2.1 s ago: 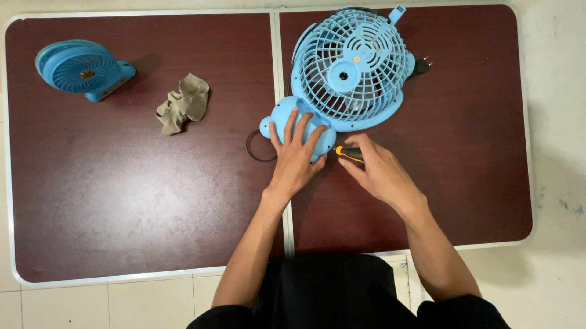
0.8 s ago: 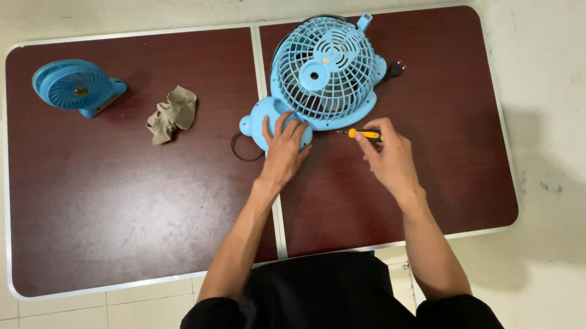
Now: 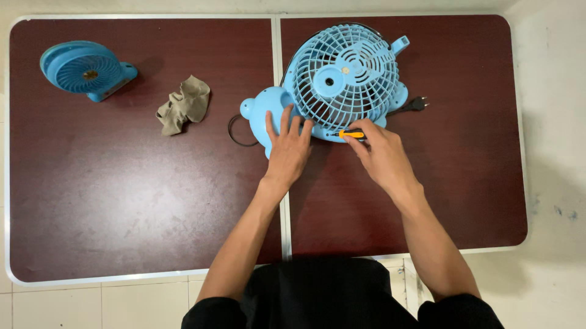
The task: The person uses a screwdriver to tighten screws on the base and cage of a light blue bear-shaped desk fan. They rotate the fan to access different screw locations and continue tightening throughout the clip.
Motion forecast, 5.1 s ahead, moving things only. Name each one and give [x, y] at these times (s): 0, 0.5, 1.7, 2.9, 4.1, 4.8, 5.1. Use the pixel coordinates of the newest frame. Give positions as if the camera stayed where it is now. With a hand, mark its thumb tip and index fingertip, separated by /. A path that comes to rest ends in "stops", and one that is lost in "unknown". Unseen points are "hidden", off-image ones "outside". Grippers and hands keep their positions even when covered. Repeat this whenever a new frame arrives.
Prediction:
left hand: [308, 146]/[312, 122] [300, 143]/[321, 126] [299, 139]/[335, 111] [306, 137]/[341, 111] [308, 132]/[341, 110] [308, 132]/[340, 109] [314, 129]/[343, 107]

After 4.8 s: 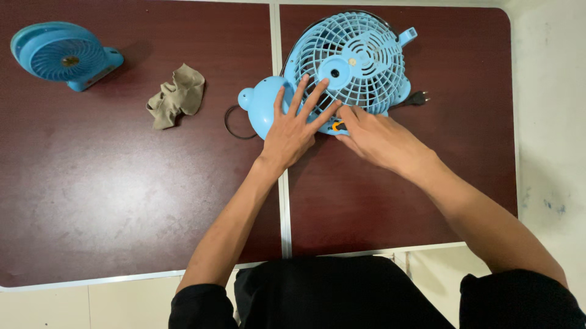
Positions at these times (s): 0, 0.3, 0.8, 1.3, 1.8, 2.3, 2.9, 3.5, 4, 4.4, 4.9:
left hand: [306, 127]/[340, 101] [312, 124]/[344, 100] [325, 133]/[348, 93] [323, 127]/[348, 93] [328, 128]/[348, 92] [327, 131]/[346, 93] [329, 129]/[346, 91] [326, 131]/[345, 90] stops
right hand: [341, 139]/[347, 116] [344, 133]/[347, 111] [342, 136]/[347, 113] [335, 132]/[345, 112] [333, 133]/[345, 115] [339, 132]/[347, 117] [330, 129]/[342, 107] [343, 134]/[351, 113] [335, 133]/[347, 115] [335, 131]/[346, 118] [346, 133]/[349, 121]

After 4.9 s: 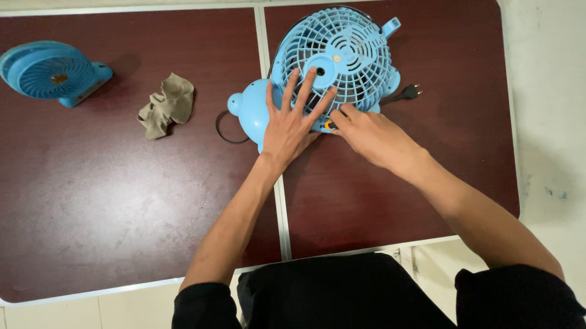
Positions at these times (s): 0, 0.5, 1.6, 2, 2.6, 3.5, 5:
light blue bear-shaped desk fan: [321, 76] [320, 76] [321, 75] [320, 76] [320, 76] [319, 73] [306, 83]
orange and black screwdriver: [332, 124] [330, 125] [328, 123] [326, 125] [328, 124] [378, 65] [365, 133]
left hand: [320, 136]/[335, 90] [319, 130]/[333, 89] [322, 132]/[334, 89] [320, 131]/[334, 89] [319, 132]/[335, 91] [335, 127]/[304, 80] [323, 159]/[332, 115]
right hand: [339, 133]/[342, 121] [348, 135]/[343, 122] [331, 133]/[338, 119] [335, 132]/[338, 122] [333, 134]/[341, 121] [384, 63]/[378, 65] [363, 141]/[364, 128]

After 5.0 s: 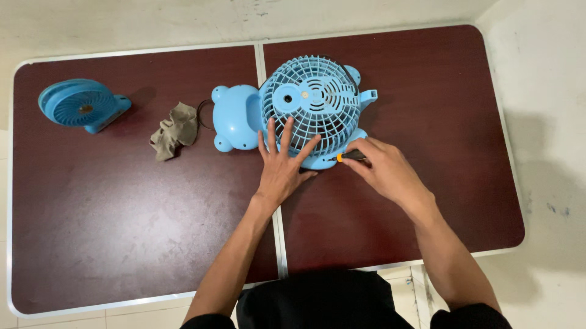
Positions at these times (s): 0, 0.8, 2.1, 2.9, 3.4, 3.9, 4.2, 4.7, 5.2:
orange and black screwdriver: [347, 156] [330, 159] [334, 159] [331, 159] [331, 161] [328, 163] [329, 161] stops
right hand: [346, 164]/[346, 152] [330, 168]/[331, 153] [332, 168]/[340, 156] [332, 169]/[336, 154] [332, 171]/[338, 158] [328, 172]/[329, 161] [326, 173]/[334, 158] [329, 169]/[334, 156] [329, 165]/[340, 156]

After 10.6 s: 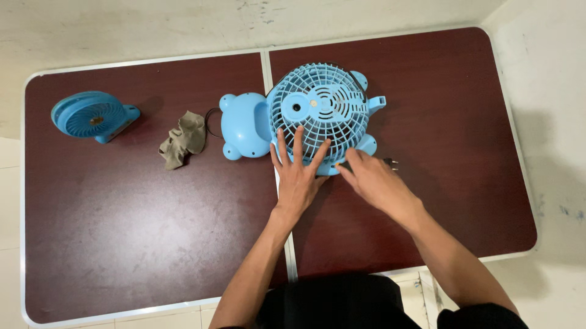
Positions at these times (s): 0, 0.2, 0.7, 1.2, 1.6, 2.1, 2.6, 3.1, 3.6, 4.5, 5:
orange and black screwdriver: [342, 165] [341, 166] [344, 166] [343, 165] [342, 166] [370, 156] [386, 87] [389, 109] [383, 121] [356, 162] [352, 164]
left hand: [327, 178]/[330, 143] [326, 177]/[330, 142] [327, 178]/[329, 142] [327, 178]/[331, 141] [329, 178]/[330, 141] [330, 181]/[330, 142] [337, 167]/[318, 133] [335, 161]/[310, 130] [323, 153]/[303, 123] [322, 177]/[337, 142] [322, 177]/[339, 142]
right hand: [338, 168]/[351, 159] [338, 175]/[346, 159] [340, 173]/[346, 162] [339, 172]/[348, 160] [339, 174]/[346, 163] [373, 160]/[379, 153] [397, 87]/[388, 84] [401, 108]/[391, 109] [395, 121]/[385, 120] [355, 169]/[356, 158] [350, 174]/[348, 159]

